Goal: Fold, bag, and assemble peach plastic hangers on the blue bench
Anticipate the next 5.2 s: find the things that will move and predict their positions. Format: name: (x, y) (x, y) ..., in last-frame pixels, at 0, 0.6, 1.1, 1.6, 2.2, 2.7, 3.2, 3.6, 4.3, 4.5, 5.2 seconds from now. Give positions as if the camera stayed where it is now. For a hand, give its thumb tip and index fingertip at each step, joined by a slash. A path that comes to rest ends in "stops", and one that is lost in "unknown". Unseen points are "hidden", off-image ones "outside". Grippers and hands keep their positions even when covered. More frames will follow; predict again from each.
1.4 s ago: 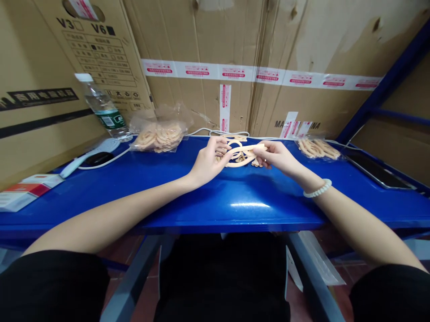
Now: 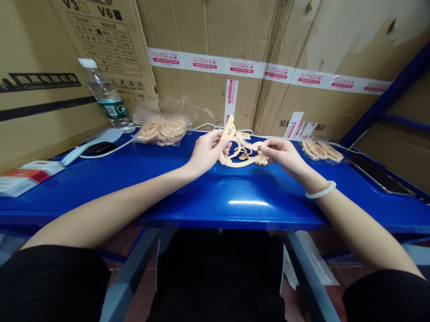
peach plastic folding hanger: (232, 148) (234, 173) (228, 182) (226, 184) (224, 173) (224, 171) (228, 170) (227, 167) (225, 156) (225, 157) (232, 167)
peach hanger end piece: hidden (268, 152) (266, 158) (262, 170) (287, 121) (288, 147) hidden hidden hidden hidden hidden
peach hanger end piece: hidden hidden hidden hidden hidden hidden hidden (236, 158) (261, 153) (260, 152) (292, 135)
left hand: (228, 141)/(230, 138) (243, 162)/(239, 163) (242, 167)/(244, 169) (240, 167)/(235, 177) (243, 162)/(241, 169) (237, 157)/(241, 166) (237, 155)/(240, 158) (233, 142)/(237, 155) (232, 143)/(229, 154) (233, 145)/(229, 155) (236, 153)/(233, 161)
right hand: (257, 147)/(260, 151) (249, 162)/(250, 158) (246, 165)/(244, 166) (251, 164)/(244, 171) (276, 137)/(275, 121) (291, 153)/(286, 150) (249, 168)/(241, 164) (236, 188)/(233, 186) (245, 167)/(244, 169) (246, 168)/(244, 170) (272, 144)/(267, 143)

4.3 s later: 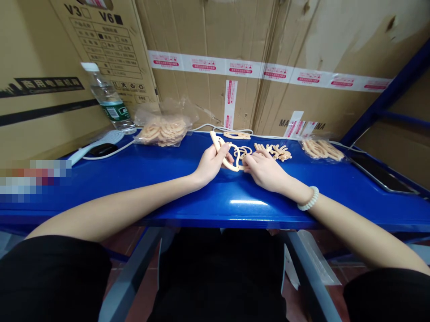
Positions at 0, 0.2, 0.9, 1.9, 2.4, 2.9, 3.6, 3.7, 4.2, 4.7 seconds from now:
peach plastic folding hanger: (225, 156) (225, 156) (232, 166) (231, 161) (236, 152) (236, 151) (234, 164) (234, 164) (233, 163) (221, 172)
peach hanger end piece: (261, 152) (260, 152) (292, 134) hidden hidden hidden hidden hidden hidden hidden
curved peach hanger arm: hidden hidden hidden hidden hidden hidden (258, 171) (258, 171) (252, 167) (263, 145)
left hand: (231, 143)/(229, 153) (232, 144)/(229, 154) (236, 153)/(233, 161) (236, 160)/(234, 157) (237, 157)/(241, 152) (234, 155)/(235, 156) (236, 163)/(234, 160) (236, 163)/(232, 162) (237, 162)/(232, 166) (233, 153)/(234, 160)
right hand: (245, 167)/(244, 169) (246, 167)/(244, 170) (272, 143)/(267, 142) (266, 155)/(259, 154) (253, 169)/(244, 150) (251, 150)/(254, 145) (244, 165)/(244, 169) (243, 165)/(243, 169) (242, 165)/(245, 171) (260, 141)/(262, 152)

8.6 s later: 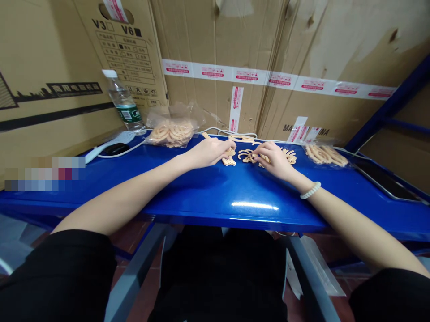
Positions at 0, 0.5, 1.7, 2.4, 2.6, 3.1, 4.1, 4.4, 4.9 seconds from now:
peach plastic folding hanger: (214, 143) (222, 156) (227, 152) stops
left hand: (229, 154)/(232, 151) (220, 160)/(223, 163) (237, 182)/(244, 162) (241, 183)/(239, 160) (241, 182)/(240, 159) (242, 181)/(243, 160) (230, 156)/(230, 145) (227, 144)/(233, 141) (234, 142)/(236, 140)
right hand: (254, 157)/(252, 156) (251, 159)/(247, 159) (269, 157)/(265, 155) (255, 163)/(251, 165) (256, 163)/(251, 164) (283, 158)/(277, 152) (282, 159)/(277, 156) (273, 153)/(269, 154) (278, 149)/(274, 152)

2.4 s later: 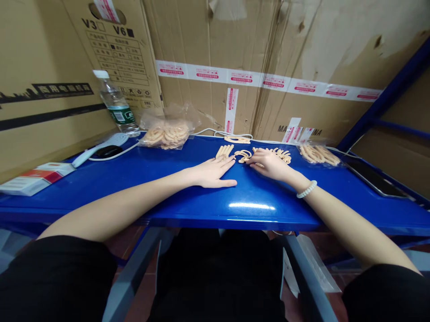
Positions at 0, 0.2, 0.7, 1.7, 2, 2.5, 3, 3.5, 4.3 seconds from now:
peach plastic folding hanger: (237, 140) (237, 140) (237, 140) (237, 140) (237, 140) (239, 140) (240, 140) (250, 139) (242, 167)
left hand: (237, 183)/(235, 161) (237, 182)/(236, 159) (238, 181)/(239, 161) (225, 157)/(226, 146) (223, 145)/(228, 142) (230, 142)/(231, 141) (232, 143)/(231, 143) (238, 145)/(239, 138) (241, 166)/(239, 159)
right hand: (251, 164)/(246, 166) (252, 163)/(247, 165) (278, 158)/(272, 152) (277, 159)/(272, 156) (268, 153)/(264, 154) (273, 150)/(269, 152) (275, 148)/(271, 151) (267, 147)/(266, 139) (250, 157)/(250, 167)

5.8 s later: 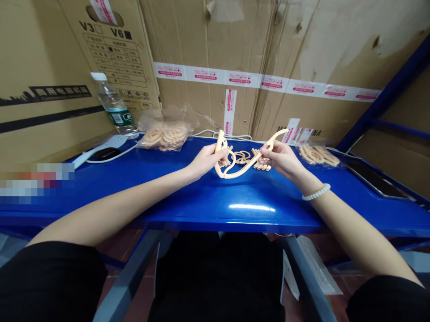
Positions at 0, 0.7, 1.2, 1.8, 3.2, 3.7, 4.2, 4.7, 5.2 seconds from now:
peach plastic folding hanger: (232, 159) (225, 187) (222, 188) (219, 181) (230, 166) (225, 160) (233, 173) stops
peach hanger end piece: (271, 140) (262, 161) (260, 178) (288, 128) hidden hidden hidden hidden hidden
peach hanger end piece: hidden hidden hidden hidden (241, 155) (261, 154) (286, 142) (278, 154) (275, 155)
left hand: (231, 150)/(227, 155) (241, 173)/(238, 180) (237, 173)/(231, 182) (240, 168)/(237, 181) (234, 157)/(237, 162) (226, 152)/(229, 162) (234, 162)/(232, 171) stops
right hand: (258, 151)/(263, 150) (243, 171)/(242, 172) (247, 172)/(240, 180) (280, 141)/(276, 140) (235, 181)/(232, 183) (245, 170)/(243, 174) (269, 150)/(265, 148) (275, 154)/(267, 156) (275, 149)/(267, 142)

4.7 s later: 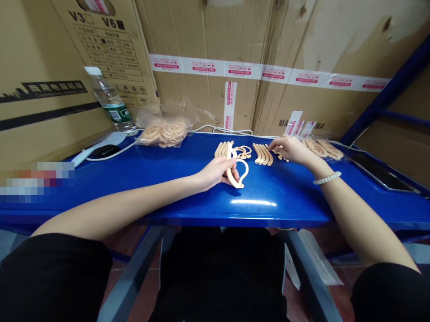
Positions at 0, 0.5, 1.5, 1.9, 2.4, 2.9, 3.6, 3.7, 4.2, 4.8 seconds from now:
peach plastic folding hanger: (234, 169) (234, 169) (234, 170) (234, 169) (234, 169) (236, 158) (235, 158) (234, 159) (232, 166) (221, 174)
curved peach hanger arm: hidden hidden hidden hidden hidden hidden hidden hidden (252, 172) (262, 146)
left hand: (237, 159)/(235, 168) (236, 159)/(235, 168) (236, 159)/(235, 168) (236, 158)/(235, 168) (236, 158)/(235, 167) (239, 158)/(238, 162) (232, 158)/(239, 151) (234, 162)/(239, 156) (238, 166)/(228, 167) (234, 158)/(233, 166)
right hand: (277, 149)/(269, 151) (277, 143)/(269, 136) (278, 159)/(268, 156) (276, 162)/(273, 161) (273, 161)/(273, 162) (252, 161)/(244, 150) (249, 152)/(250, 152) (245, 159)/(246, 164) (240, 164)/(241, 172) (258, 143)/(257, 152)

